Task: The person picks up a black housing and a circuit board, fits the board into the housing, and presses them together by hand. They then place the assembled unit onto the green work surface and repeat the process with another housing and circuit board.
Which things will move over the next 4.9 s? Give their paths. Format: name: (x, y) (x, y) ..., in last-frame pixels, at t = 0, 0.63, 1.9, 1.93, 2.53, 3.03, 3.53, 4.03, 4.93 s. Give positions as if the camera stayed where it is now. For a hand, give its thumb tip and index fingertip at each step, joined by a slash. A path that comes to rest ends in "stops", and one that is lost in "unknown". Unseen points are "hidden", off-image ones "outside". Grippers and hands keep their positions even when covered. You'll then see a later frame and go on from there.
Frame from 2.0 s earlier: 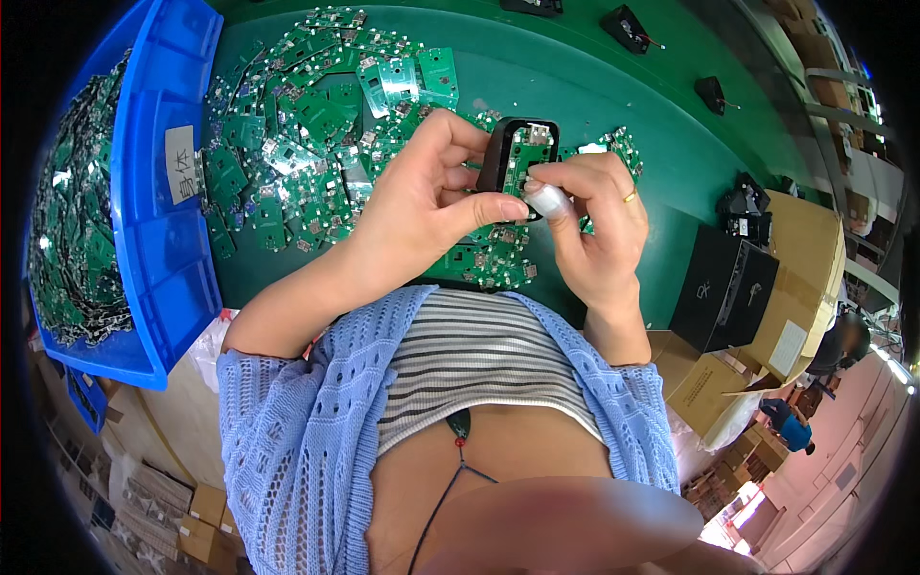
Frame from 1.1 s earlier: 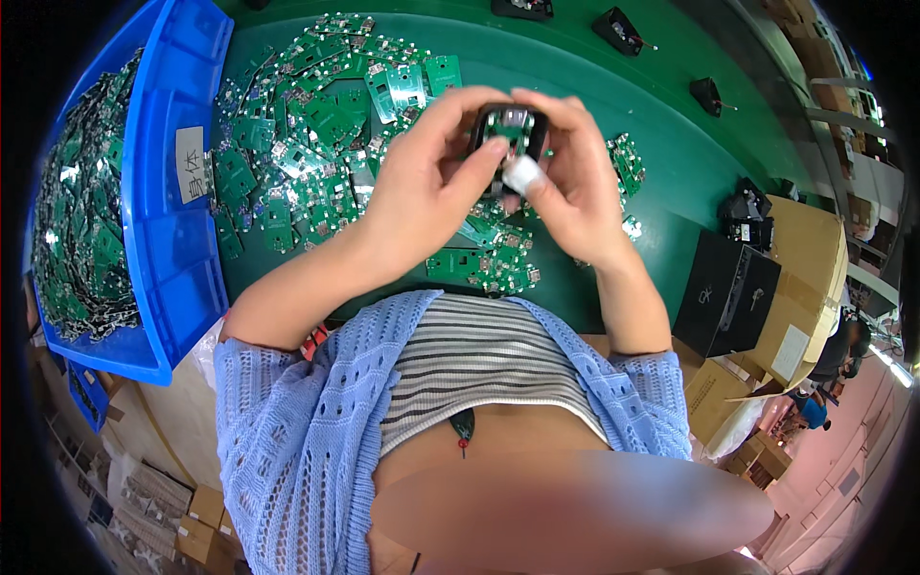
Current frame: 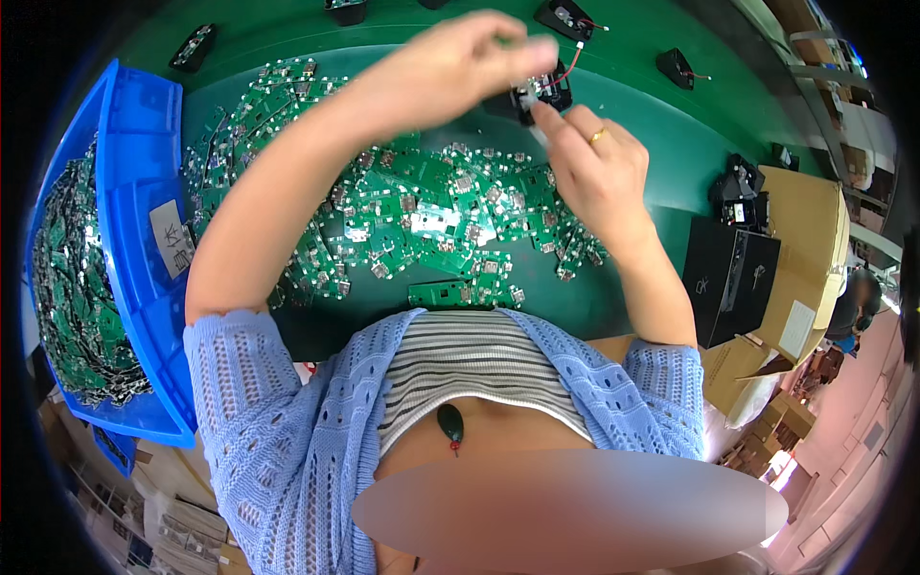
black plastic housing: (539, 91) (456, 202) (452, 189) (454, 186) (441, 209) (449, 234) (459, 233) (437, 216) (422, 212)
green circuit board: hidden hidden (552, 138) (547, 147) (485, 186) (482, 211) (475, 189) (472, 201) (468, 187)
left hand: (537, 52)/(526, 39) (433, 190)/(443, 155) (452, 174)/(448, 147) (448, 171)/(443, 145) (448, 176)/(442, 150) (467, 208)/(463, 173) (478, 209)/(484, 190) (466, 203)/(465, 184) (460, 214)/(453, 156)
right hand: (554, 139)/(535, 110) (624, 170)/(637, 146) (564, 184)/(590, 145) (578, 193)/(609, 158) (522, 222)/(550, 176) (499, 219)/(507, 187) (511, 230)/(506, 211) (496, 202)/(495, 185) (502, 227)/(491, 208)

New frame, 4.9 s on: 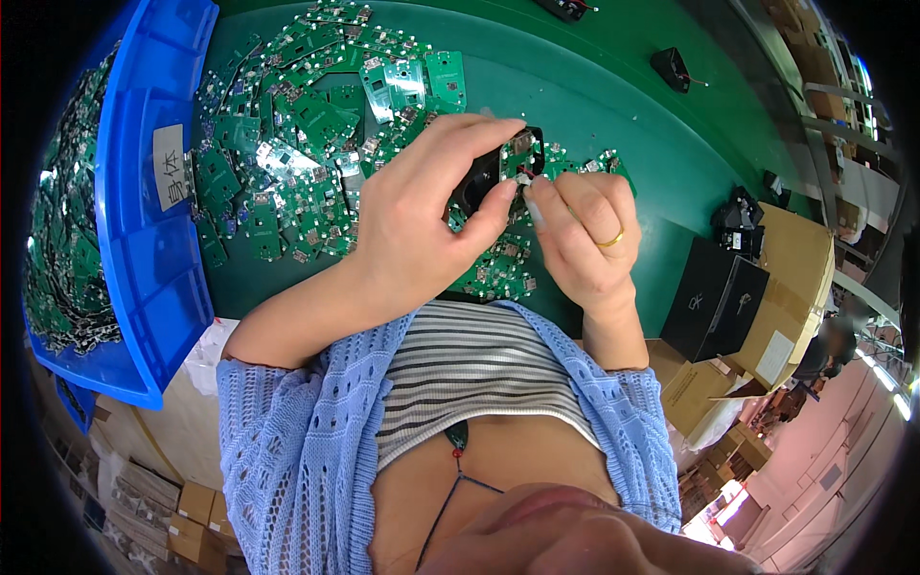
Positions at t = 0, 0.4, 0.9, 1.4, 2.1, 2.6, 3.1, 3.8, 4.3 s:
black plastic housing: (496, 168) (492, 173) (510, 186) (507, 174) (522, 184) (527, 182) (517, 183) (558, 169) (600, 20)
green circuit board: (519, 161) (516, 166) (538, 184) (539, 177) (512, 238) (560, 206) (533, 191) (572, 176) (606, 19)
left hand: (506, 187)/(517, 126) (501, 181)/(517, 128) (512, 184)/(522, 131) (505, 171)/(509, 105) (517, 185)/(519, 148) (498, 156)/(504, 136) (513, 179)/(502, 129) (538, 148)/(534, 119) (578, 0)/outside
right hand: (538, 209)/(538, 187) (535, 212)/(528, 192) (522, 189)/(542, 128) (532, 164)/(555, 117) (521, 244)/(513, 215) (549, 191)/(560, 184) (532, 199)/(535, 167) (531, 189)/(558, 118) (595, 32)/(598, 8)

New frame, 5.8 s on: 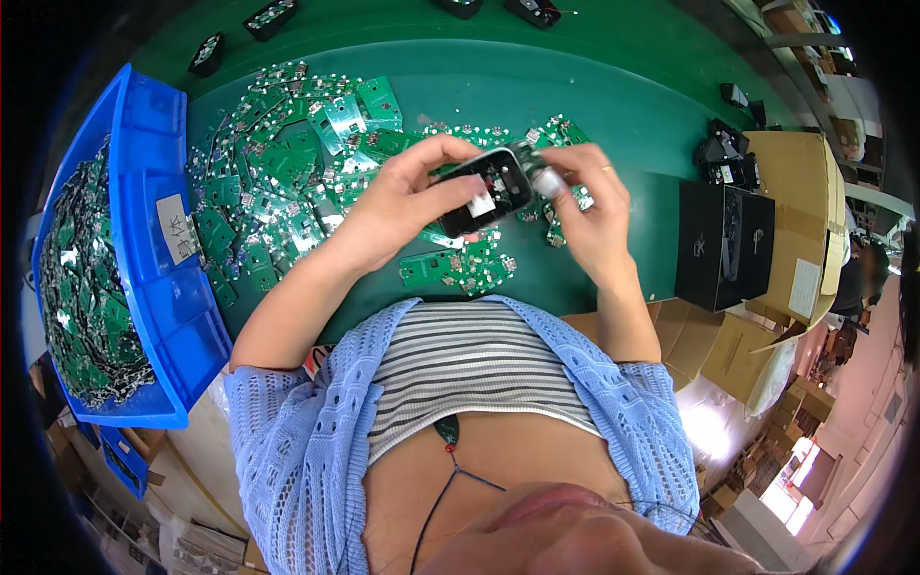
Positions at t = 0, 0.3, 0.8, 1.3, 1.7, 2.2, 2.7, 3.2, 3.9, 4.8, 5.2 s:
black plastic housing: (483, 191) (450, 167) (450, 184) (446, 204) (414, 157) (413, 187) (420, 180) (376, 162) (367, 177) (311, 179) (317, 179)
green circuit board: (529, 158) (506, 161) (498, 144) (479, 146) (534, 121) (463, 154) (465, 159) (445, 129) (445, 153) (438, 139) (442, 142)
left hand: (477, 179)/(486, 162) (449, 156)/(455, 137) (453, 172)/(461, 148) (456, 179)/(460, 156) (428, 143)/(428, 134) (438, 150)/(432, 138) (464, 168)/(451, 146) (448, 148)/(441, 127) (443, 155)/(437, 133) (424, 174)/(410, 113) (430, 178)/(416, 117)
right hand: (555, 178)/(545, 154) (516, 174)/(509, 150) (510, 180)/(506, 163) (501, 168)/(489, 149) (558, 148)/(576, 121) (502, 173)/(520, 142) (483, 181)/(484, 160) (482, 159)/(476, 141) (460, 136)/(455, 125) (459, 165)/(451, 149) (469, 171)/(448, 148)

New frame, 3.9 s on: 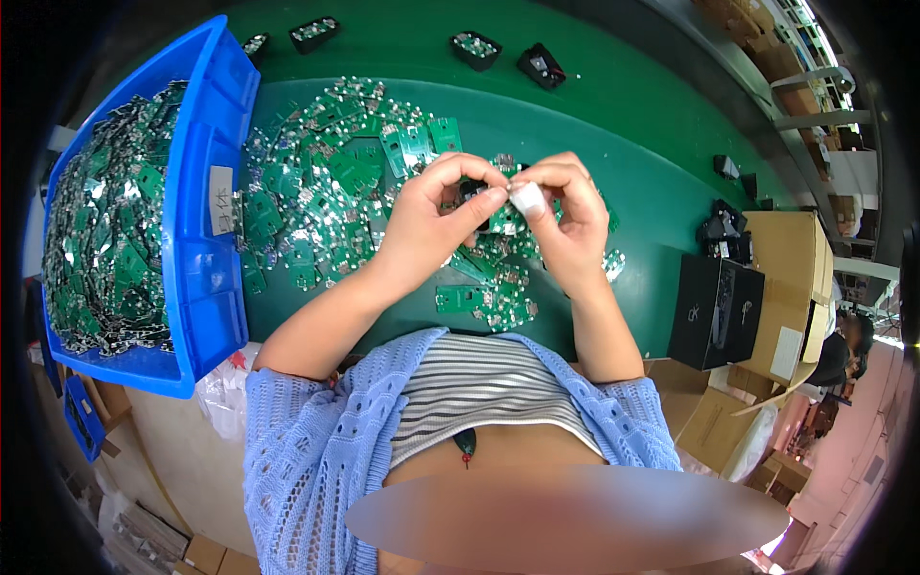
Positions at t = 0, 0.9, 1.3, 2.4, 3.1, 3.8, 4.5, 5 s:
black plastic housing: (482, 201) (474, 204) (477, 206) (485, 198) (509, 209) (499, 193) (503, 204) (578, 145)
green circuit board: (506, 201) (505, 187) (507, 190) (521, 204) (542, 202) (499, 191) (509, 201) (591, 138)
left hand: (504, 202)/(502, 183) (489, 215)/(493, 161) (492, 219)/(497, 166) (479, 189)/(492, 159) (498, 216)/(493, 192) (488, 200)/(480, 171) (496, 218)/(496, 170) (577, 148)/(585, 120)
right hand: (521, 189)/(521, 180) (514, 214)/(518, 198) (520, 221)/(516, 198) (537, 215)/(565, 182) (550, 215)/(558, 200) (514, 220)/(505, 199) (506, 234)/(525, 169) (596, 136)/(602, 117)

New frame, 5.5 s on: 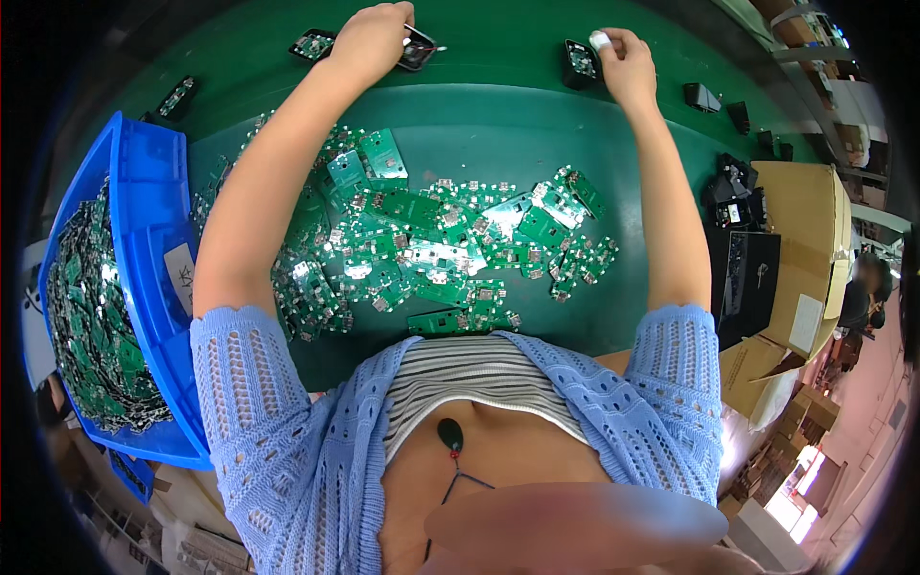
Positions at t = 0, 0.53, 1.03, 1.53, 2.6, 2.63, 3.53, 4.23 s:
black plastic housing: (579, 63) (490, 17) stops
green circuit board: (579, 59) (586, 84) (586, 84) (586, 84) hidden hidden hidden hidden
black plastic housing: (411, 49) (504, 131) (538, 216) (552, 242) (479, 229) (478, 239) (492, 304) (452, 236)
green circuit board: hidden hidden (587, 192) (569, 194) (521, 176) (520, 182) (519, 225) (532, 203)
left hand: (405, 33)/(403, 24) (486, 108)/(481, 93) (527, 184)/(530, 179) (541, 209)/(549, 193) (471, 197)/(478, 181) (471, 210)/(478, 191) (484, 267)/(501, 246) (450, 197)/(445, 180)
right hand: (585, 43)/(589, 35) (605, 149)/(613, 132) (590, 202)/(601, 184) (575, 205)/(570, 181) (527, 191)/(521, 179) (529, 196)/(525, 185) (547, 220)/(533, 198) (575, 244)/(565, 240)

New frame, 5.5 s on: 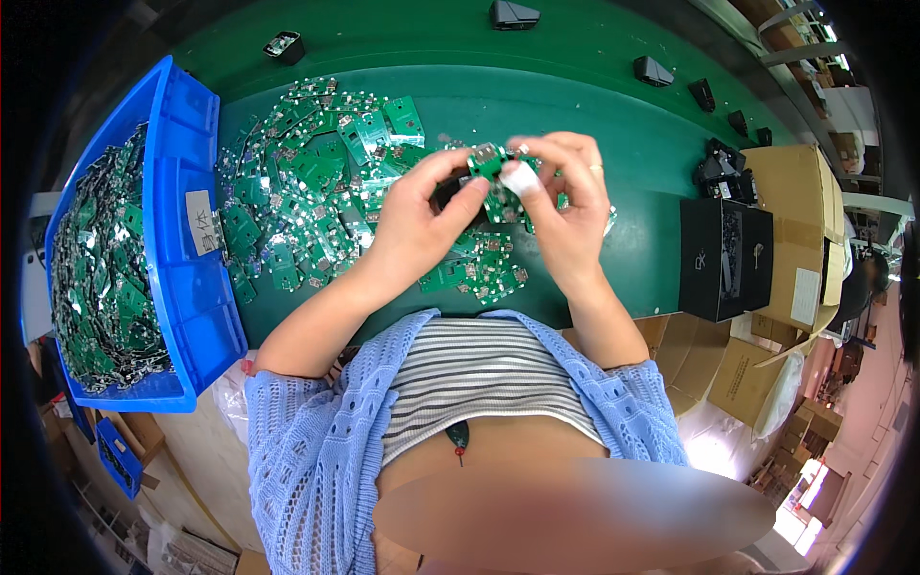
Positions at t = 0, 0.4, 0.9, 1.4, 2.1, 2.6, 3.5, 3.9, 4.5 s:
black plastic housing: (463, 193) (452, 173) (439, 181) (438, 174) (436, 183) (429, 180) (460, 157) (466, 179) (466, 182)
green circuit board: (497, 180) (467, 158) (464, 182) (465, 165) (468, 166) (468, 161) (469, 171) (476, 202) (471, 226)
left hand: (480, 185)/(477, 158) (469, 172)/(475, 151) (460, 173)/(460, 169) (450, 171)/(454, 127) (453, 177)/(461, 128) (453, 172)/(459, 123) (445, 156)/(451, 127) (469, 189)/(470, 150) (469, 186)/(467, 167)
right hand: (519, 168)/(521, 151) (504, 180)/(499, 157) (476, 191)/(476, 176) (492, 188)/(491, 174) (483, 186)/(483, 174) (479, 184)/(497, 138) (508, 174)/(531, 156) (489, 234)/(494, 192) (492, 242)/(473, 222)

